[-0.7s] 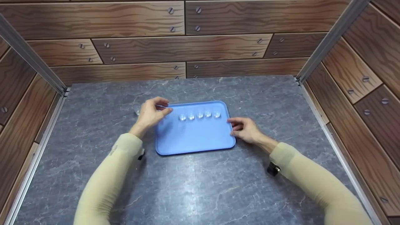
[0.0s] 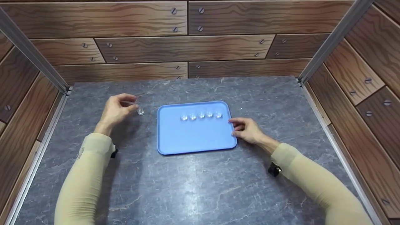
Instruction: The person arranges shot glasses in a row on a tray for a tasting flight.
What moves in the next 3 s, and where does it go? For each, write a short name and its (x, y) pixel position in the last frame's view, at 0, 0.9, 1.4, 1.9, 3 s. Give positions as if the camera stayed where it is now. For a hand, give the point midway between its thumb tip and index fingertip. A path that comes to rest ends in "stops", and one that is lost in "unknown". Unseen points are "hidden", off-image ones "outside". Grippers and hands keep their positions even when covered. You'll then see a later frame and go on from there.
clear shot glass: (140, 110) (140, 110) (140, 111) (148, 110) (173, 118)
left hand: (146, 106) (147, 109) (147, 109) (155, 109) (181, 117)

